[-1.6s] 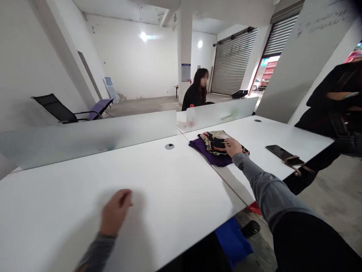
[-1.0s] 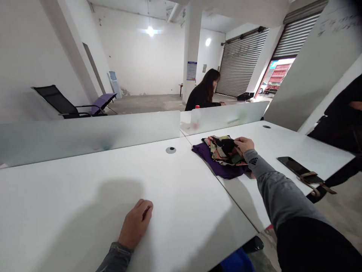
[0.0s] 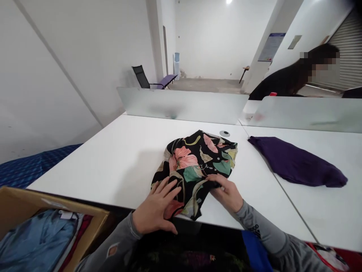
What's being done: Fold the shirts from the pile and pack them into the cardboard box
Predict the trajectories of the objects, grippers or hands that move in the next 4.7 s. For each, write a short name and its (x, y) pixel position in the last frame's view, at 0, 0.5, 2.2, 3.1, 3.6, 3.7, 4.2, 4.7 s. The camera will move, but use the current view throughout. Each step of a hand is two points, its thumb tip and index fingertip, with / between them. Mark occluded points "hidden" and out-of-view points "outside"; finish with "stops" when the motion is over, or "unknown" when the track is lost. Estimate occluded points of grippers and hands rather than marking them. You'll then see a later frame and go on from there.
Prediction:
black floral shirt: (194, 169) (202, 164) (191, 180) (194, 180) (191, 165) (191, 166) (194, 170) (192, 170)
left hand: (176, 228)/(181, 187) (158, 167)/(162, 168) (159, 137)/(161, 131) (188, 169)/(190, 159) (189, 170)/(191, 157) (189, 169)/(189, 155) (181, 143)/(181, 137) (181, 144)/(180, 136)
right hand: (212, 185)/(208, 181) (242, 158)/(236, 155) unknown

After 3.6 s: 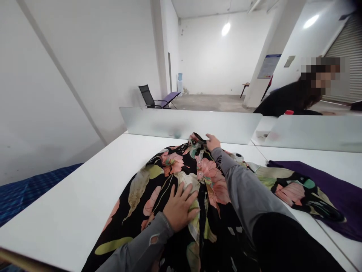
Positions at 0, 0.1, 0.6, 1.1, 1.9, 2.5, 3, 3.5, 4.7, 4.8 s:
black floral shirt: (199, 202) (199, 203) (202, 206) (200, 206) (197, 206) (200, 214) (199, 217) (200, 222) (203, 211) (208, 215)
left hand: (197, 212)/(198, 192) (198, 212)/(197, 190) (186, 170)/(186, 162) (185, 172)/(184, 161) (181, 168)/(179, 164) outside outside outside outside/(213, 271) outside
right hand: (207, 142)/(206, 136) (211, 145)/(209, 141) (219, 165)/(219, 158) (205, 160)/(205, 154) (218, 195)/(212, 183) outside outside outside outside outside

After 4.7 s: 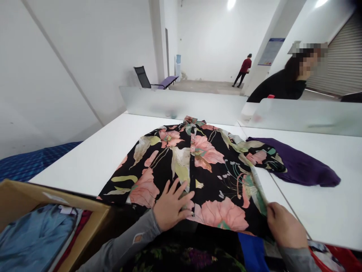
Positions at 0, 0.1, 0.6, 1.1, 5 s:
left hand: (191, 215)/(195, 194) (196, 223)/(198, 198) (168, 189)/(167, 177) (154, 158)/(153, 149) unknown
right hand: (269, 206)/(268, 211) (272, 204)/(273, 210) (211, 191)/(203, 181) (184, 194)/(179, 179) (223, 158)/(225, 152)

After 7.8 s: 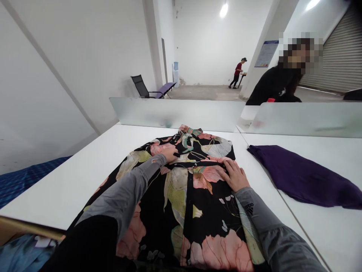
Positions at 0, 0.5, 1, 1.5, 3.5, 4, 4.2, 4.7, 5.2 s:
black floral shirt: (188, 189) (189, 187) (186, 184) (179, 193) (185, 189) (191, 190) (191, 186) (187, 174) (190, 175)
left hand: (177, 155)/(179, 151) (183, 164)/(183, 153) (108, 190)/(103, 185) (111, 164)/(114, 165) (109, 214)/(107, 220) (137, 254)/(131, 259) (145, 214)/(149, 208) (162, 211)/(163, 182) (162, 208)/(161, 183)

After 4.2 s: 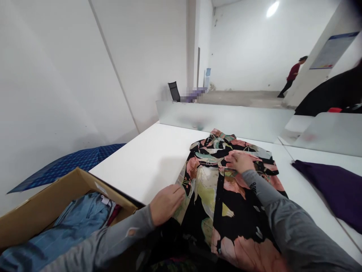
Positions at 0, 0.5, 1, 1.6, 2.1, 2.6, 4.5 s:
black floral shirt: (223, 189) (219, 178) (221, 179) (219, 189) (220, 191) (221, 189) (231, 179)
left hand: (184, 200)/(186, 197) (195, 204)/(197, 179) (194, 201)/(194, 179) (200, 153)/(201, 148) (200, 158)/(201, 150) (185, 197)/(191, 185) (187, 158)/(191, 163)
right hand: (232, 158)/(229, 158) (196, 140)/(198, 143) (202, 138)/(203, 138) (245, 162)/(244, 158) (245, 161)/(245, 156) (260, 191)/(255, 182) (295, 177)/(289, 178)

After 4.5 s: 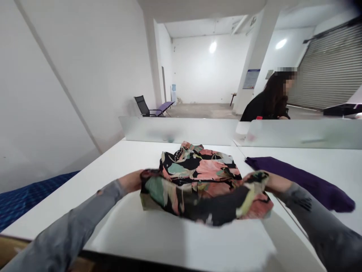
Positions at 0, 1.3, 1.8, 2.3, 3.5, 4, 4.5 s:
black floral shirt: (201, 185) (198, 174) (203, 211) (195, 202) (195, 201) (183, 192) (171, 199)
right hand: (245, 171)/(242, 172) (232, 180)/(232, 175) (244, 205)/(242, 193) (209, 185)/(205, 176) unknown

